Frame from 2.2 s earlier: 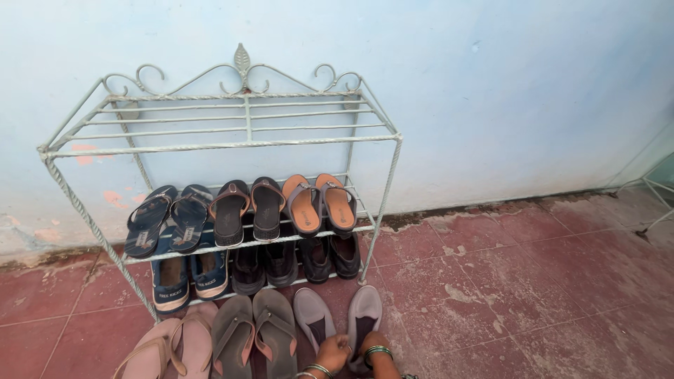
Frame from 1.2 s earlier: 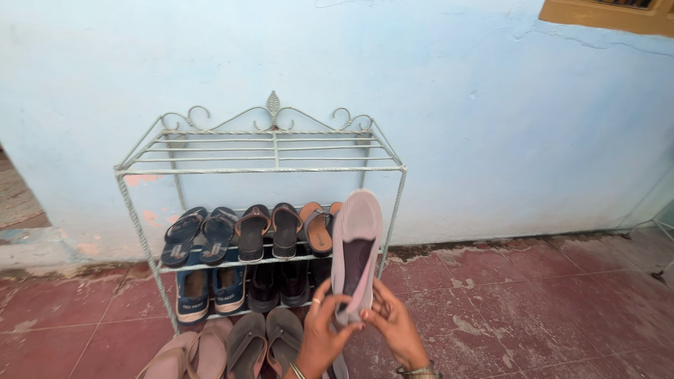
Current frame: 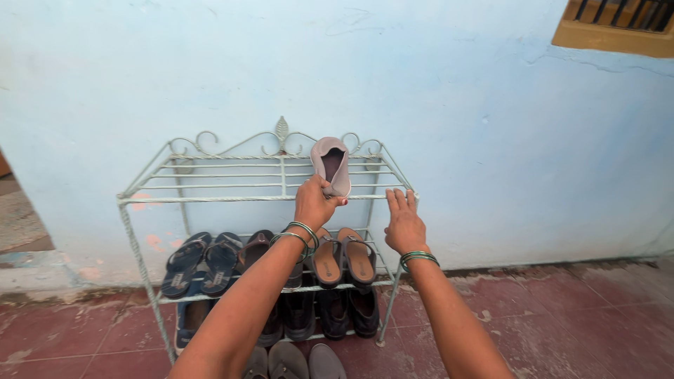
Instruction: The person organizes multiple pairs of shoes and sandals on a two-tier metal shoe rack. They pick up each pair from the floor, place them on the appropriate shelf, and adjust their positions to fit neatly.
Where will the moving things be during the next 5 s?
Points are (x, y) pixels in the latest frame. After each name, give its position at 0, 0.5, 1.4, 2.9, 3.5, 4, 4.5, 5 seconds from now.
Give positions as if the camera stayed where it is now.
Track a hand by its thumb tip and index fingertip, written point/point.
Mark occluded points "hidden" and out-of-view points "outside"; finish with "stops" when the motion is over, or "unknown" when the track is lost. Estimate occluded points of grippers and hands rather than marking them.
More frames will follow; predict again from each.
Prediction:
mauve slip-on shoe: (331, 165) (337, 176) (337, 176) (337, 176) (344, 174) (323, 168) (337, 165) (348, 165)
mauve slip-on shoe: (327, 364) (327, 364) outside (374, 185) (375, 175) (370, 171) (374, 172) (377, 173)
left hand: (349, 202)/(326, 189) (344, 238)/(331, 214) outside (353, 210)/(340, 190) (342, 208)/(338, 186) (344, 201)/(349, 185) (347, 201)/(347, 182) (347, 191)/(347, 178)
right hand: (388, 230)/(390, 190) (375, 243)/(387, 207) outside (396, 237)/(402, 228) (383, 201)/(388, 189) (378, 199)/(382, 184) (382, 201)/(382, 187) (379, 191)/(378, 187)

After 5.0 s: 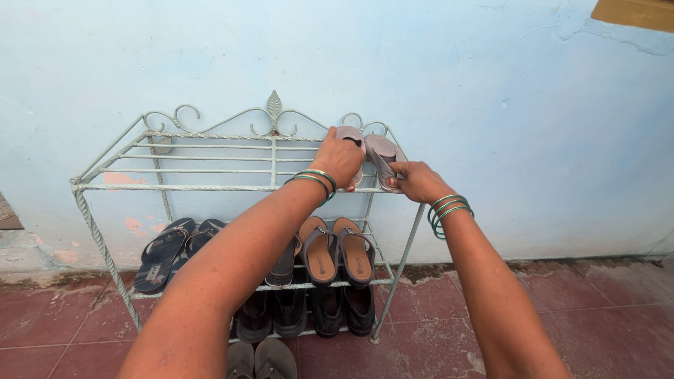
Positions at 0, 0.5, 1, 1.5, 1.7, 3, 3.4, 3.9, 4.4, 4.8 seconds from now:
mauve slip-on shoe: (350, 147) (335, 149) (344, 152) (338, 146) (337, 152) (341, 159) stops
grey flip-flop: (276, 360) (276, 360) (276, 360) (276, 360) (276, 360) outside outside (261, 282) (286, 166) (292, 158)
grey flip-flop: (240, 361) (240, 361) (240, 361) (240, 361) (240, 361) outside outside outside stops
left hand: (348, 179)/(349, 163) (357, 186)/(357, 168) (355, 192)/(358, 169) (351, 188)/(358, 159) (348, 191)/(355, 157) outside outside (257, 304)/(267, 278) (282, 195)/(296, 193) (260, 249)/(268, 240)
right hand: (385, 181)/(385, 175) (382, 164)/(390, 176) (380, 162)/(388, 179) (375, 169)/(390, 170) (387, 184)/(395, 169) outside outside/(307, 373) outside/(275, 339) (281, 216)/(275, 192) (281, 192)/(283, 177)

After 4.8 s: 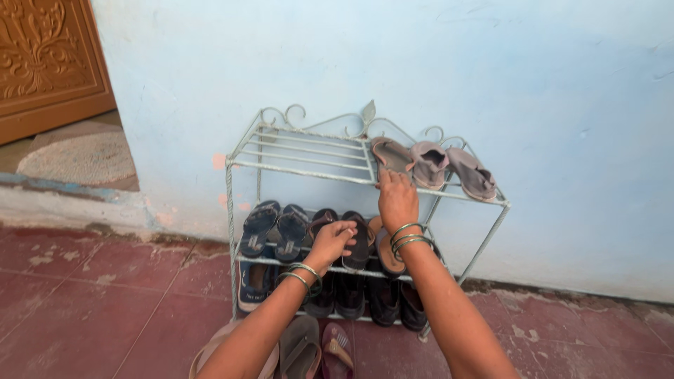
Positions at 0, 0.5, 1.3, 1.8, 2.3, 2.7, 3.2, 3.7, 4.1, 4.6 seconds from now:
grey flip-flop: (300, 347) (302, 344) (341, 224) (351, 158) stops
maroon heeled sandal: (337, 352) (337, 352) (337, 352) (337, 352) (337, 352) (336, 347) (321, 332) (319, 172) (313, 159) (313, 145)
left hand: (350, 230)/(355, 225) (302, 365)/(287, 359) (332, 246)/(317, 216) (311, 205)/(316, 168) (308, 224)/(310, 182) (315, 362)/(318, 352) (335, 354)/(334, 338) (311, 221)/(311, 193) (292, 226)/(293, 211) (288, 332)/(290, 327)
right hand: (380, 183)/(383, 171) (317, 347)/(324, 340) (371, 281)/(360, 253) (359, 182)/(356, 172) (336, 238)/(343, 218) outside/(341, 360) (330, 360)/(334, 342) (325, 239)/(325, 215) (312, 184)/(312, 172) (303, 209)/(313, 187)

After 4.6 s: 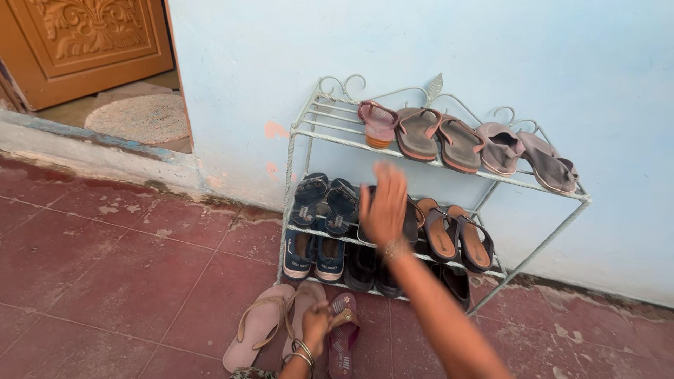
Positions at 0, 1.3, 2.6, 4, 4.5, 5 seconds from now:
maroon heeled sandal: (342, 333) (372, 212) (338, 115) stops
pale pink flip-flop: (258, 328) (258, 328) (258, 323) (319, 326) (332, 328) (328, 322)
pale pink flip-flop: (303, 313) (303, 313) (306, 310) (363, 338) (373, 330) (381, 337)
left hand: (328, 307)/(330, 303) (356, 265)/(367, 240) (287, 300)/(289, 307) (314, 358)/(288, 330) (332, 349)/(315, 339) (320, 329)/(310, 332)
right hand: (365, 188)/(379, 167) (391, 277)/(385, 261) (324, 304)/(319, 289) (354, 368)/(377, 344) (366, 373)/(395, 336) (389, 350)/(388, 348)

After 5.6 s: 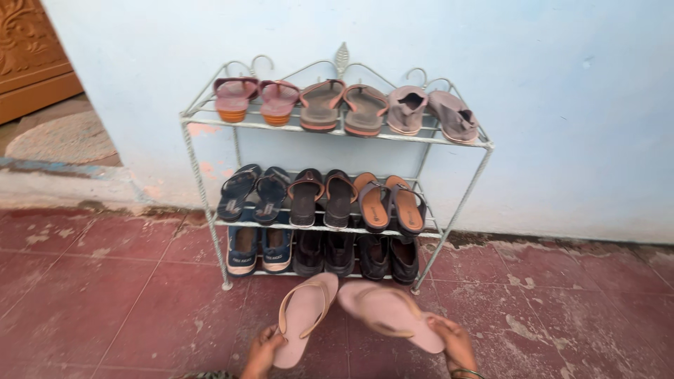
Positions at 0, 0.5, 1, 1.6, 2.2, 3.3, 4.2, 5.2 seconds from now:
pale pink flip-flop: (303, 318) (364, 262) (375, 246) (374, 238) stops
pale pink flip-flop: (391, 314) (405, 263) (412, 245) (404, 239) stops
tan sandal with grey straps: (372, 201) (372, 201) (372, 201) (372, 201) (370, 199) (349, 311) (347, 303) (347, 303)
tan sandal with grey straps: (405, 204) (405, 204) (405, 204) (405, 204) (406, 203) (378, 319) (377, 327) (378, 319)
black slip-on shoe: (339, 254) (339, 254) (339, 254) (339, 254) (339, 254) (339, 254) (339, 254) (320, 309)
left hand: (285, 332)/(289, 320) (362, 288)/(345, 269) (369, 252)/(363, 246) (365, 257)/(356, 257) (370, 216)/(372, 227) (350, 330)/(349, 317) (305, 327)/(309, 315) (305, 298)/(313, 308)
right hand: (429, 322)/(423, 315) (413, 290)/(420, 281) (415, 268)/(420, 264) (431, 268)/(431, 268) (415, 217)/(414, 225) (383, 337)/(399, 328) (372, 301)/(375, 284) (319, 315)/(325, 304)

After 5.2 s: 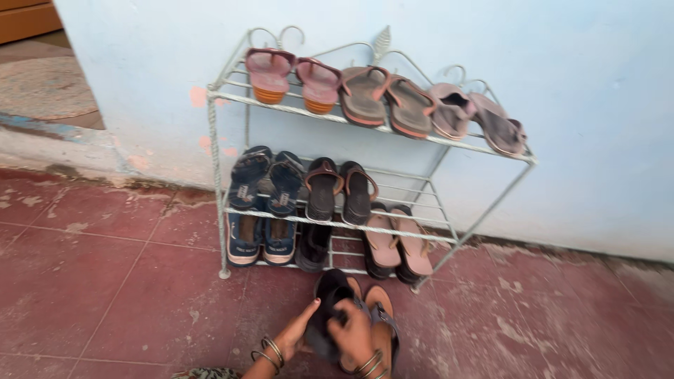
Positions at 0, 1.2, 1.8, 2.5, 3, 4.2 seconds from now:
black slip-on shoe: (331, 314) (460, 307) (456, 315) (474, 324) (472, 317) (447, 315)
black slip-on shoe: (313, 247) (316, 242) (384, 323) (450, 291) (448, 296) (422, 298)
left hand: (317, 301)/(319, 309) (325, 264)/(315, 253) (380, 314)/(375, 310) (449, 306)/(452, 304) (428, 321)/(430, 311) (251, 264)/(249, 270)
right hand: (334, 322)/(340, 310) (441, 317)/(459, 307) (449, 327)/(450, 331) (470, 350)/(475, 342) (450, 328)/(463, 323) (282, 275)/(288, 257)

